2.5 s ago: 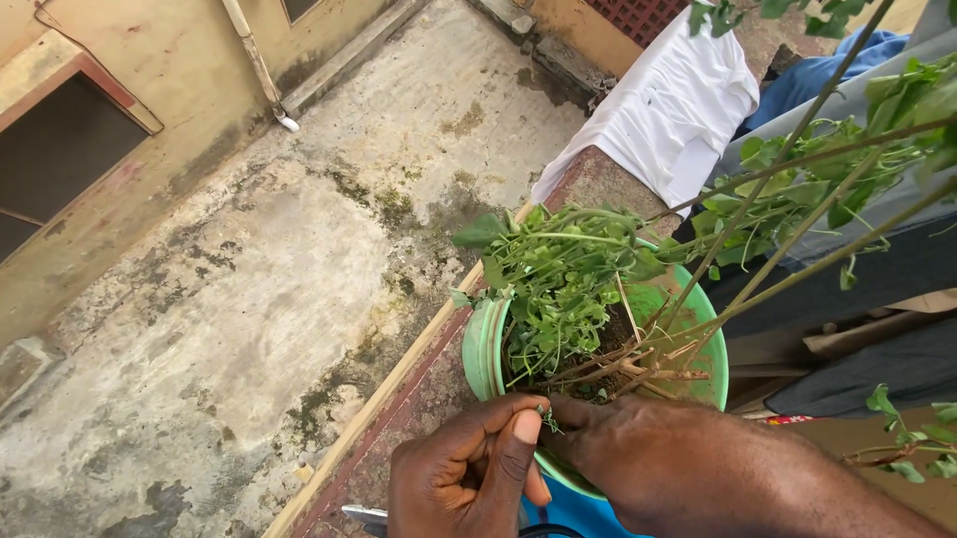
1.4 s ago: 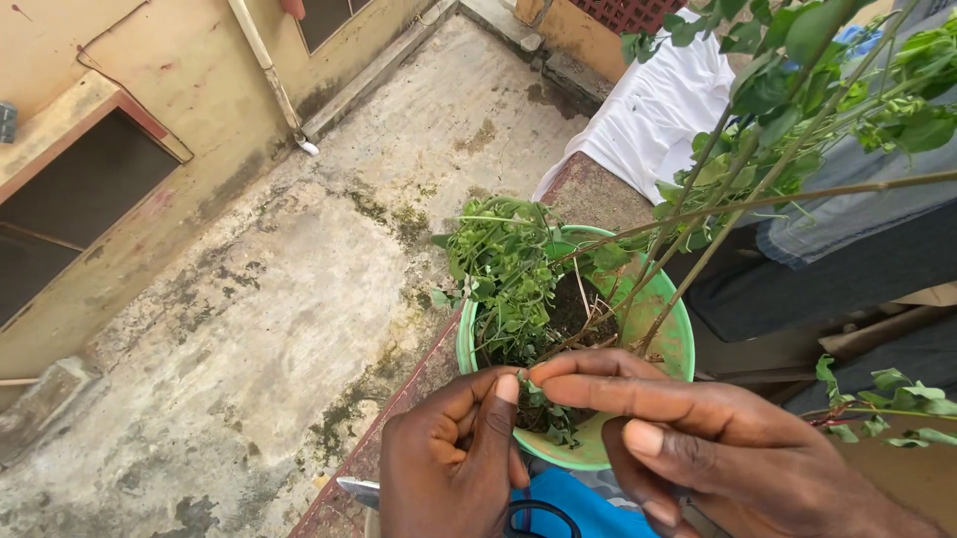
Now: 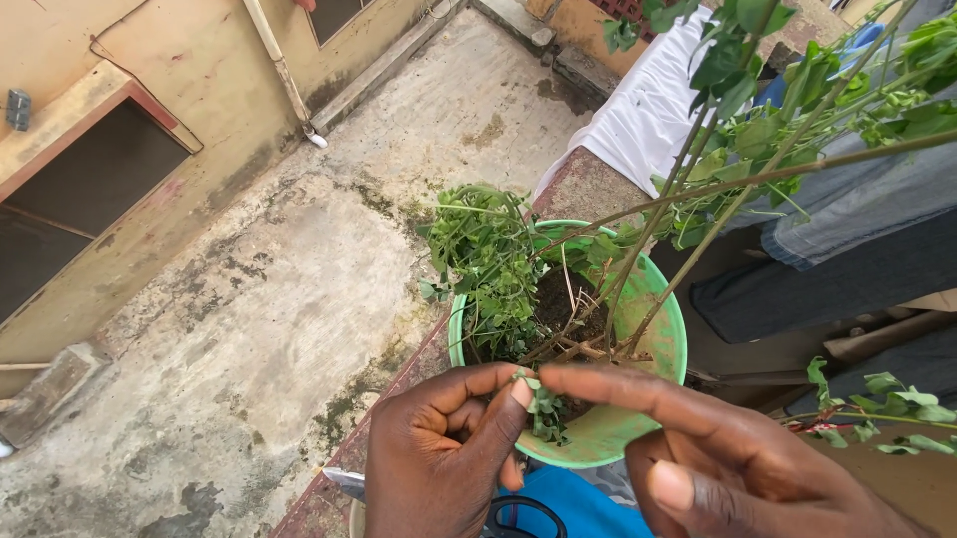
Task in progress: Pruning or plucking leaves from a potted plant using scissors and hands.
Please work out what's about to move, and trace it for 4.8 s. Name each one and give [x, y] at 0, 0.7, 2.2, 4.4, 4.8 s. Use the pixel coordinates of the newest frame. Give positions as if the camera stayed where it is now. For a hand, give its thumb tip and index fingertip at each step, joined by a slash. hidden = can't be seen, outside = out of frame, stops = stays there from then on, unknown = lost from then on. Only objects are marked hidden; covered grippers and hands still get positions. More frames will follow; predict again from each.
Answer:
handful of small green leaves: [541, 403] [534, 400] [534, 360] [541, 370] [541, 375]
right hand: [641, 459]/[576, 389] [572, 510]/[558, 435] [614, 483]/[548, 415] unknown

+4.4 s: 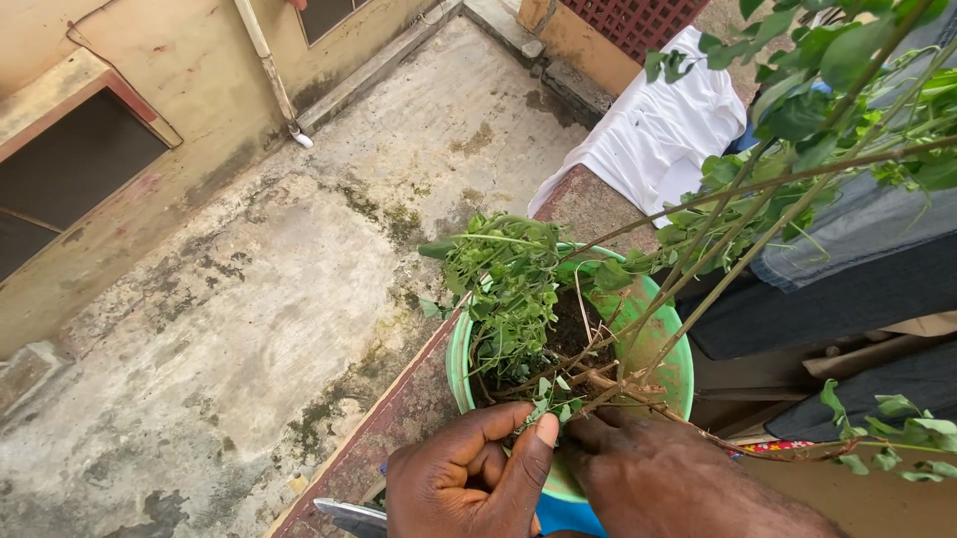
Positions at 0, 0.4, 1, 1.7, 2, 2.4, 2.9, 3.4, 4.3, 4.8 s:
left hand: [547, 425]/[527, 403] [546, 432]/[526, 409] [540, 435]/[525, 410] [540, 432]/[521, 410] [536, 434]/[520, 409] [534, 430]/[519, 405] [533, 429]/[533, 405] [539, 423]/[550, 402] [542, 432]/[530, 400] [541, 428]/[527, 396]

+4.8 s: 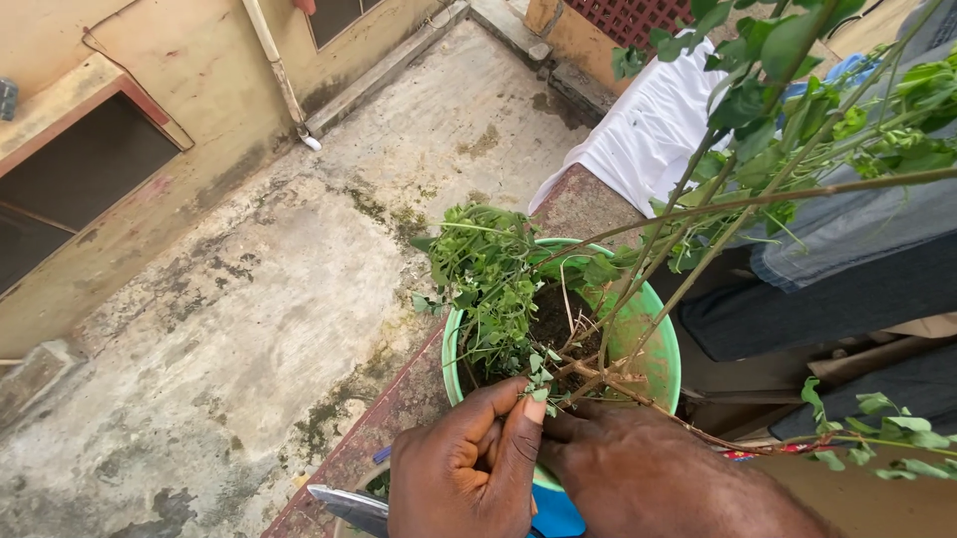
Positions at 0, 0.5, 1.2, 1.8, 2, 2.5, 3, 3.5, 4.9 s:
handful of small green leaves: [540, 380] [540, 381] [546, 387] [546, 384] [547, 387] [542, 388] [551, 387] [570, 394] [543, 406]
left hand: [531, 410]/[519, 381] [534, 410]/[519, 385] [541, 421]/[529, 390] [535, 407]/[555, 384] [540, 410]/[561, 391] [536, 415]/[549, 409] [548, 415]/[537, 380] [560, 422]/[542, 399] [541, 441]/[527, 406]

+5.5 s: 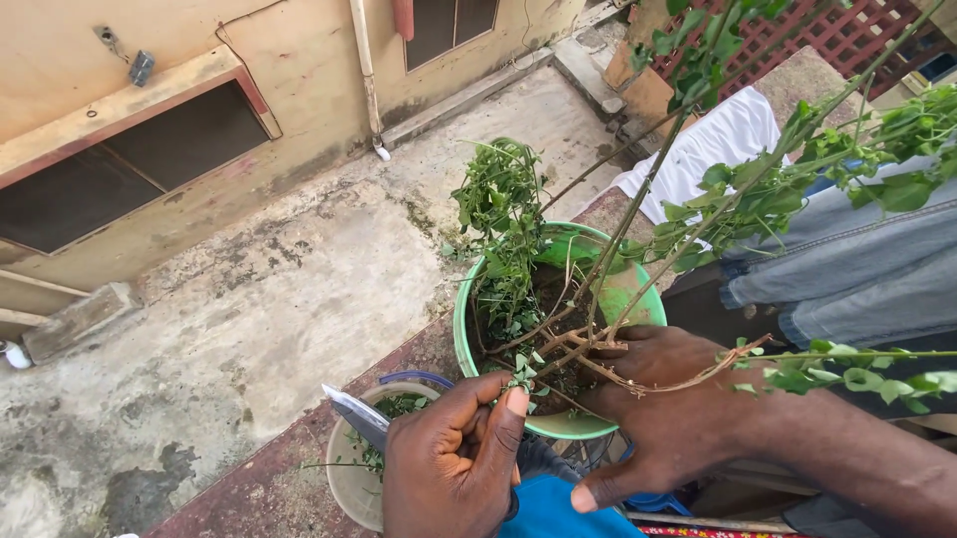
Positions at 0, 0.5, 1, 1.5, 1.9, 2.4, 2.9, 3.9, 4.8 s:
handful of small green leaves: [525, 372] [527, 379] [542, 376] [499, 390] [404, 425] hidden hidden hidden hidden
left hand: [517, 397]/[515, 381] [522, 402]/[517, 384] [533, 400]/[534, 386] [495, 409]/[513, 412] [405, 458]/[429, 442] [333, 475]/[340, 440] [374, 512]/[366, 485] [568, 530]/[552, 528] [452, 425]/[439, 415]
right hand: [583, 505]/[601, 400] [604, 481]/[615, 393] outside/[638, 501] [574, 518]/[529, 423] [495, 529]/[441, 456] outside/[436, 494] outside unknown

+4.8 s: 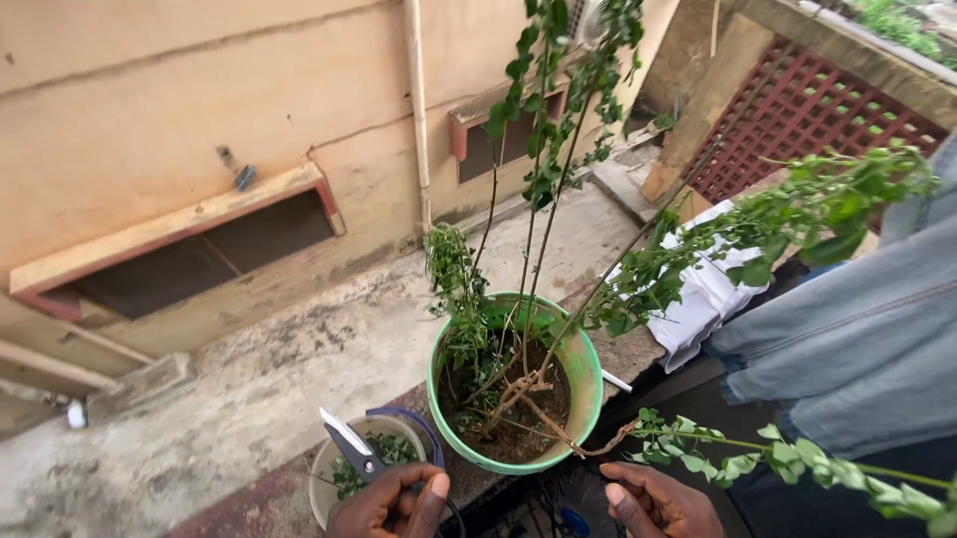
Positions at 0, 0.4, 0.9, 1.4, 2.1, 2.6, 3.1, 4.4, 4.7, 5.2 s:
black-handled scissors: [368, 465] [368, 465] [368, 465] [388, 476] [428, 504] [489, 467] [553, 428] [564, 161] [563, 145] [568, 140]
long leafy sprig: [502, 108] [502, 108] [502, 108] [502, 108] [502, 108] [502, 108] [502, 108] [475, 96] [464, 120] [448, 123]
left hand: [436, 474]/[428, 466] [465, 459]/[456, 447] [435, 442]/[427, 433] [320, 423]/[290, 400] [326, 421]/[317, 406] [374, 382]/[389, 373] [447, 173]/[447, 133] [516, 24]/[528, 32] [520, 41]/[525, 49] [501, 32]/[507, 36]
right hand: [612, 486]/[609, 472] [610, 495]/[600, 474] [560, 516]/[540, 494] outside/[445, 507] outside unknown

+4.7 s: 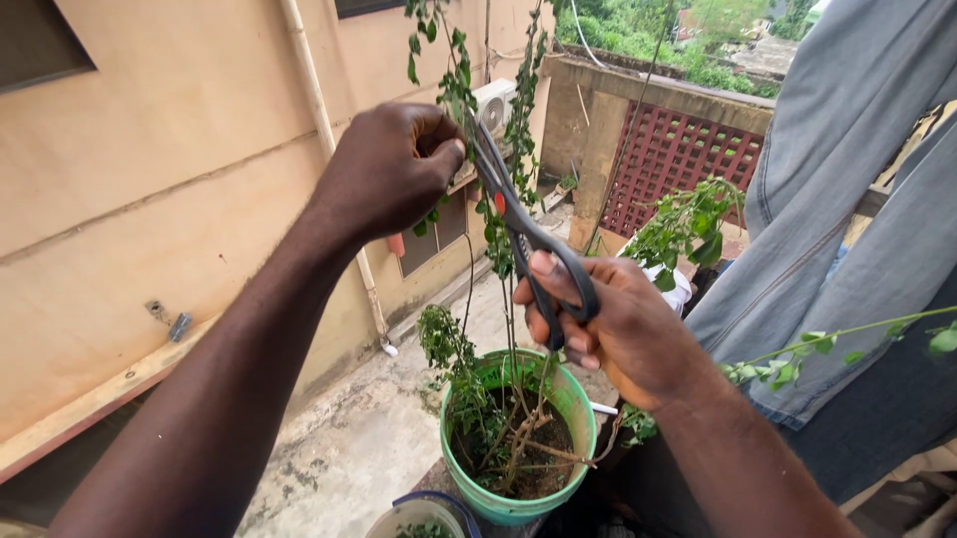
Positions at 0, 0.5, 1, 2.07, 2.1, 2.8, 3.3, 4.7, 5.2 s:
black-handled scissors: [510, 214] [513, 209] [552, 325] [584, 537] [589, 527] [649, 537] [627, 485] [508, 163] [485, 149]
long leafy sprig: [428, 214] [419, 219] [371, 284] hidden hidden hidden hidden hidden hidden
left hand: [455, 152]/[459, 156] [443, 150]/[447, 151] [351, 224]/[369, 232] outside/[444, 509] outside/[450, 507] [437, 294]/[438, 281] [435, 232]/[435, 220] [449, 95]/[448, 93] [429, 90]/[425, 80]
right hand: [549, 260]/[530, 303] [547, 271]/[535, 298] [594, 437]/[582, 422] outside outside outside/[680, 534] outside [567, 194]/[566, 241] [532, 183]/[557, 226]

